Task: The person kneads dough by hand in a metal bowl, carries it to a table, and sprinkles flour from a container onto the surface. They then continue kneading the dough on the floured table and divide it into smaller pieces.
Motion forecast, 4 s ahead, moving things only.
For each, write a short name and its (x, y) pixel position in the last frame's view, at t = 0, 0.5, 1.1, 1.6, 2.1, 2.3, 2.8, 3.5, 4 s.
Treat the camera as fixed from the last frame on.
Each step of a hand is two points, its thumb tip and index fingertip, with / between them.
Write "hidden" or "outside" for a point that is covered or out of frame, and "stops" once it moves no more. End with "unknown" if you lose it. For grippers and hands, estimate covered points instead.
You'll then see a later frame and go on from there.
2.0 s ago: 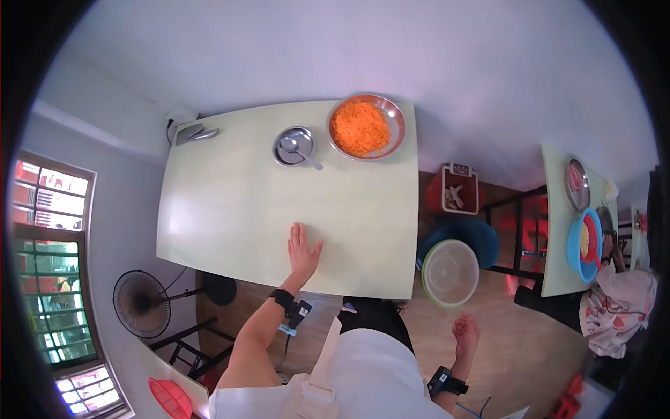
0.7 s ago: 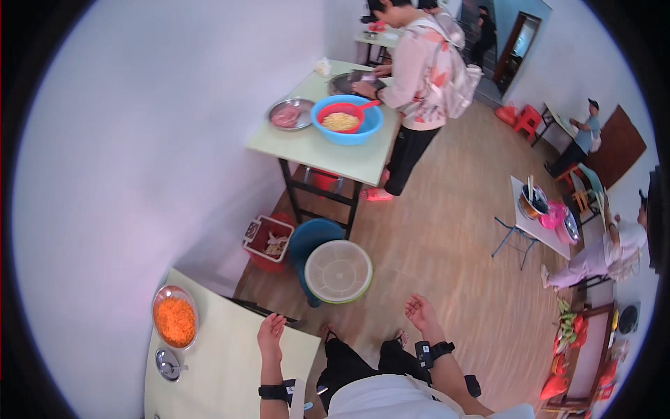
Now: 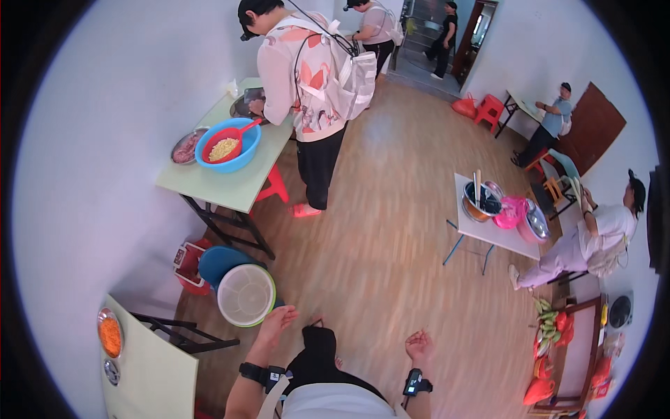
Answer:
left hand: (283, 307)/(292, 307) (346, 201)/(351, 205) (403, 120)/(408, 125) (384, 86)/(384, 90) (398, 77)/(401, 81) (404, 70)/(407, 73) (422, 62)/(425, 64) (386, 51)/(388, 53) (374, 53)/(374, 56)
right hand: (426, 332)/(423, 331) (446, 247)/(445, 246) (445, 148)/(444, 147) (440, 124)/(439, 123) (447, 108)/(446, 106) (447, 95)/(446, 94) (450, 84)/(450, 83) (409, 57)/(407, 56) (382, 58)/(381, 58)

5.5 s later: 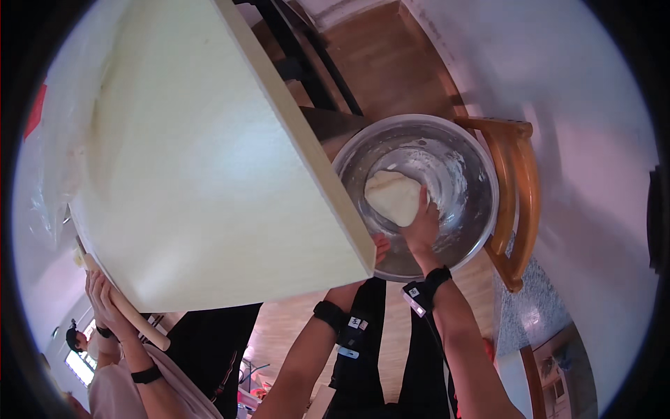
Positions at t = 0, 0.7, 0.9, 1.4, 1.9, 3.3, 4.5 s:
left hand: (373, 238)/(382, 235) (410, 217)/(404, 223) (408, 215)/(401, 220) (404, 212)/(404, 221) (400, 206)/(390, 218) (408, 198)/(397, 202) (405, 200)/(400, 202)
right hand: (403, 228)/(426, 189) (398, 229)/(427, 192) (396, 230)/(432, 198) (397, 229)/(419, 207) (402, 224)/(405, 213) (402, 225)/(428, 208) (412, 252)/(404, 247)

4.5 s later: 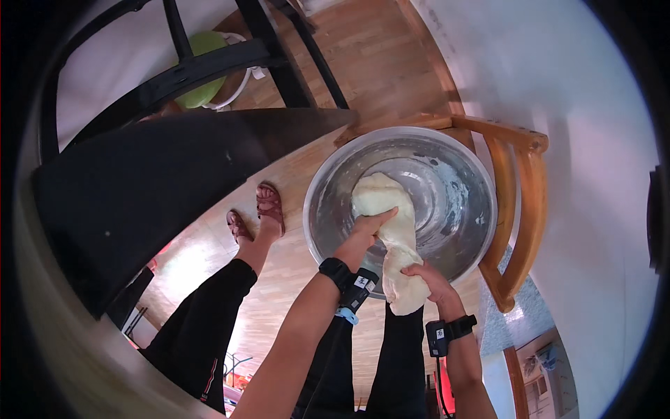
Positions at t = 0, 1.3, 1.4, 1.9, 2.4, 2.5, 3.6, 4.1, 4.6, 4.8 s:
small ball of dough: (405, 286) (407, 290) (404, 293) (404, 300) (382, 296) (358, 285) (351, 393) outside outside outside
left hand: (395, 210)/(389, 210) (408, 321)/(411, 268) (406, 323)/(407, 274) (401, 327)/(402, 281) (382, 322)/(374, 276) (364, 313)/(345, 265) (313, 371)/(356, 350) outside/(308, 415) outside outside
right hand: (403, 270)/(394, 262) (412, 288)/(406, 277) (406, 292)/(403, 280) (404, 311)/(412, 279) (394, 335)/(423, 280) (407, 343)/(421, 289) (405, 406)/(373, 399) outside outside outside

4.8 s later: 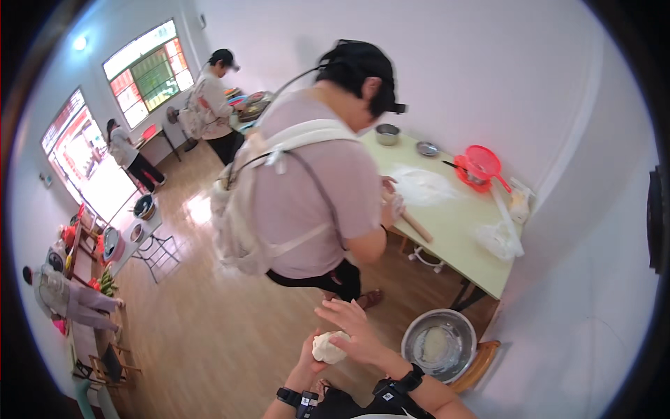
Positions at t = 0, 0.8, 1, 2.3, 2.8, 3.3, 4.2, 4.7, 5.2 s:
small ball of dough: (330, 348) (196, 341) (187, 327) (138, 241) (132, 238) (132, 222) (156, 172) (175, 131) (178, 123)
wooden rolling pin: hidden hidden hidden (146, 207) (146, 207) (142, 199) (184, 137) (202, 120) (208, 111)
left hand: (318, 331)/(332, 330) (190, 335)/(201, 326) (177, 325)/(193, 318) (135, 240)/(138, 240) (126, 241)/(130, 238) (128, 224)/(130, 222) (154, 173)/(157, 170) (173, 131)/(176, 131) (177, 123)/(180, 123)
right hand: (320, 348)/(317, 314) (182, 340)/(185, 335) (170, 321)/(175, 320) (147, 213)/(148, 221) (156, 223)/(160, 230) (142, 198)/(141, 200) (180, 138)/(180, 139) (198, 120)/(198, 122) (203, 111)/(204, 113)

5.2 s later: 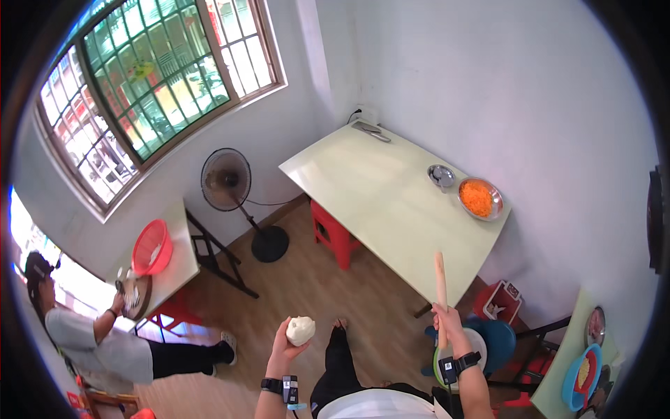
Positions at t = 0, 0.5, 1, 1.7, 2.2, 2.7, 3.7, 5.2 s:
small ball of dough: (300, 331) (367, 234) (381, 224) (380, 211) (380, 212) (386, 211) (384, 216) hidden
wooden rolling pin: (442, 301) (425, 256) (415, 228) (417, 222) (414, 227) (420, 220) (420, 220) hidden
left hand: (290, 319)/(300, 319) (369, 226)/(373, 231) (385, 213)/(389, 224) (376, 221)/(386, 209) (374, 225)/(391, 210) (377, 220)/(390, 207) (386, 214)/(394, 204) outside
right hand: (435, 307)/(434, 314) (422, 255)/(416, 262) (411, 228)/(406, 236) (408, 236)/(419, 237) (406, 256)/(416, 259) (401, 331)/(398, 336) (350, 395)/(344, 391) outside

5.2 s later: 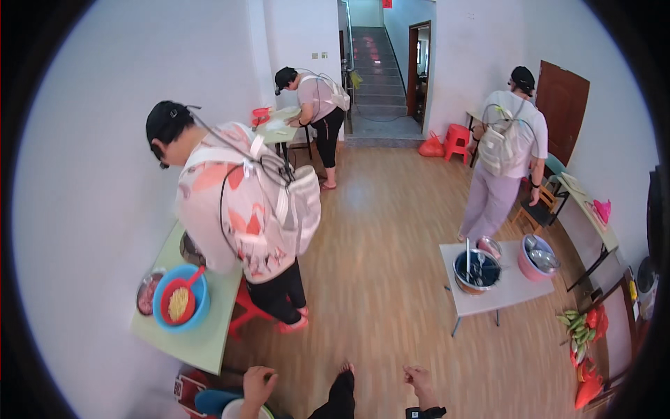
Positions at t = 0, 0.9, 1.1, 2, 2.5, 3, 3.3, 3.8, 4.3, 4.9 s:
left hand: (278, 381)/(273, 375) (361, 196)/(359, 194) (348, 192)/(345, 193) (299, 196)/(296, 203) (282, 199)/(279, 204) (280, 191)/(279, 196) (289, 184)/(288, 190) (289, 202)/(284, 208) (295, 212)/(287, 218) (289, 201)/(288, 207)
right hand: (408, 367)/(407, 372) (406, 210)/(404, 213) (393, 202)/(391, 206) (326, 173)/(324, 176) (285, 136)/(287, 139) (278, 131)/(281, 128) (270, 137)/(269, 140) (288, 177)/(289, 180) (301, 190)/(303, 192) (288, 185)/(290, 188)

